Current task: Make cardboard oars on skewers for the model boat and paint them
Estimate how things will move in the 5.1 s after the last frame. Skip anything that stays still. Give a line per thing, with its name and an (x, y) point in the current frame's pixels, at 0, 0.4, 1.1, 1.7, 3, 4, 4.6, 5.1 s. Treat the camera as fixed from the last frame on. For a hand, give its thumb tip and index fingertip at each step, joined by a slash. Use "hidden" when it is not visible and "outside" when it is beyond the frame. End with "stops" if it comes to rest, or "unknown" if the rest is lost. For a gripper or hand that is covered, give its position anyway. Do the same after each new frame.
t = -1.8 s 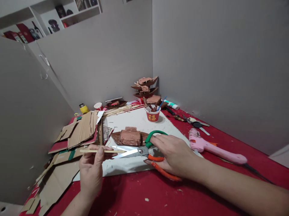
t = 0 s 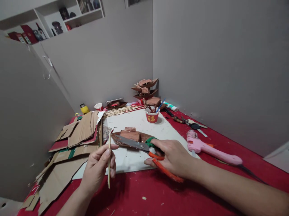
scissors with green and orange handles: (147, 149) (156, 139) (165, 133) (160, 142) (146, 154) (147, 151) (146, 155) (146, 156)
wooden skewer stick: (109, 159) (130, 160) (134, 152) (126, 144) (109, 145) (105, 144) (112, 148) (111, 149)
left hand: (110, 149)/(117, 148) (130, 163)/(136, 169) (121, 155)/(127, 145) (115, 139)/(116, 137) (99, 141)/(103, 142) (98, 141)/(100, 140) (103, 145)/(103, 143) (103, 145)/(103, 144)
right hand: (145, 160)/(154, 153) (147, 152)/(147, 150) (154, 151)/(154, 146) (154, 156)/(157, 154) (147, 163)/(154, 155) (147, 161)/(156, 154) (146, 166)/(154, 155) (147, 166)/(157, 159)

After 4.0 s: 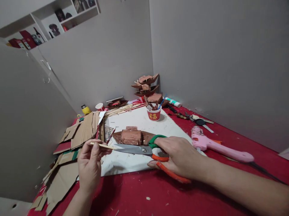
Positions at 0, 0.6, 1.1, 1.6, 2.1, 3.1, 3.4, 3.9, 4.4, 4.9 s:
scissors with green and orange handles: (149, 151) (148, 155) (148, 156) (149, 159) (147, 156) (148, 159) (148, 156) (148, 161) (148, 155) (148, 157)
wooden skewer stick: (105, 146) (112, 150) (111, 151) (111, 151) (112, 150) (112, 152) (113, 150) (112, 153) (113, 154) (111, 152)
left hand: (98, 143)/(99, 143) (103, 147)/(103, 145) (102, 147)/(103, 147) (103, 146)/(102, 146) (103, 146)/(103, 146) (98, 145)/(101, 144) (100, 145)/(102, 143) (102, 146)/(104, 144) (95, 145)/(98, 144) (98, 146)/(101, 146)
right hand: (149, 161)/(159, 154) (148, 167)/(156, 155) (149, 166)/(159, 159) (149, 170)/(160, 161) (149, 170)/(159, 159) (148, 173)/(161, 164) (150, 171)/(159, 161) (149, 175)/(161, 168) (150, 170)/(160, 159) (149, 172)/(160, 161)

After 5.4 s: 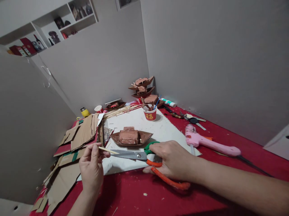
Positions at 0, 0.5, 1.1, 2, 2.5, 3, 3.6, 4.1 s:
left hand: (98, 145)/(100, 145) (98, 145)/(100, 143) (97, 145)/(100, 145) (102, 146)/(105, 144) (102, 147)/(105, 145) (102, 146)/(104, 145) (103, 145)/(105, 146) (104, 146)/(106, 146)

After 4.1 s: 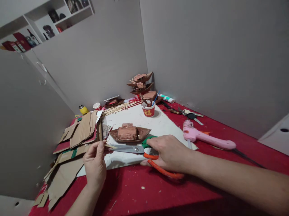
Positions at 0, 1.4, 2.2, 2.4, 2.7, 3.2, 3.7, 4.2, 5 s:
scissors with green and orange handles: (141, 150) (141, 157) (146, 140) (149, 137) (152, 134) (148, 147) (143, 147) (142, 149) (143, 152)
wooden skewer stick: (108, 146) (90, 139) (125, 150) (128, 147) (124, 148) (100, 138) (93, 143) (96, 145) (96, 147)
left hand: (102, 143)/(104, 143) (76, 136)/(80, 137) (106, 140)/(108, 139) (108, 136)/(112, 133) (114, 140)/(118, 136) (102, 134)/(104, 137) (94, 139)/(98, 142) (99, 141)/(101, 144) (100, 143)/(102, 147)
right hand: (142, 162)/(153, 153) (146, 164)/(154, 159) (143, 159)/(144, 155) (146, 159)/(147, 155) (147, 156)/(148, 153) (147, 163)/(152, 159) (144, 162)/(151, 151) (144, 164)/(152, 153) (144, 167)/(154, 156)

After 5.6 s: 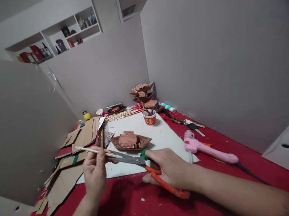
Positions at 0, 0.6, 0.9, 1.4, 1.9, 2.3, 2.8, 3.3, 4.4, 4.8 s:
left hand: (102, 149)/(104, 152) (102, 149)/(103, 152) (101, 149)/(102, 152) (102, 149)/(104, 152) (103, 148)/(106, 152) (103, 148)/(105, 151) (104, 148)/(107, 151) (104, 148)/(107, 151) (92, 146)/(96, 150) (92, 145)/(96, 150)
right hand: (143, 178)/(153, 167) (142, 171)/(149, 161) (142, 171)/(149, 161) (142, 171)/(150, 159) (142, 174)/(149, 161) (141, 174)/(150, 164) (142, 175)/(153, 166) (143, 174)/(154, 167) (144, 171)/(154, 162) (143, 172)/(154, 164)

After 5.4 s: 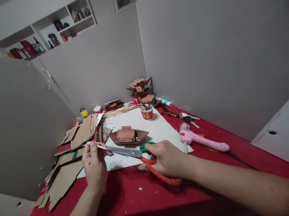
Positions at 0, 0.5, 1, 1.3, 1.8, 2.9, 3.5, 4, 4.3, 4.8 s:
scissors with green and orange handles: (139, 155) (140, 150) (140, 151) (140, 153) (140, 150) (140, 146) stops
wooden skewer stick: (100, 146) (99, 145) (104, 148) (103, 148) (99, 146) (105, 160) (118, 160) (123, 156) (121, 154) (117, 150)
left hand: (94, 142)/(99, 146) (93, 141)/(94, 144) (95, 144)/(96, 146) (94, 144)/(96, 147) (90, 143)/(92, 145) (107, 141)/(112, 143) (116, 145)/(116, 148) (126, 154)/(130, 160) (128, 156)/(127, 162) (119, 146)/(122, 155)
right hand: (140, 165)/(151, 158) (140, 162)/(148, 152) (140, 165)/(147, 152) (140, 165)/(150, 155) (140, 163)/(149, 153) (140, 158)/(148, 151) (140, 158)/(149, 154) (140, 158)/(150, 158) (140, 156)/(149, 156) (140, 157)/(150, 155)

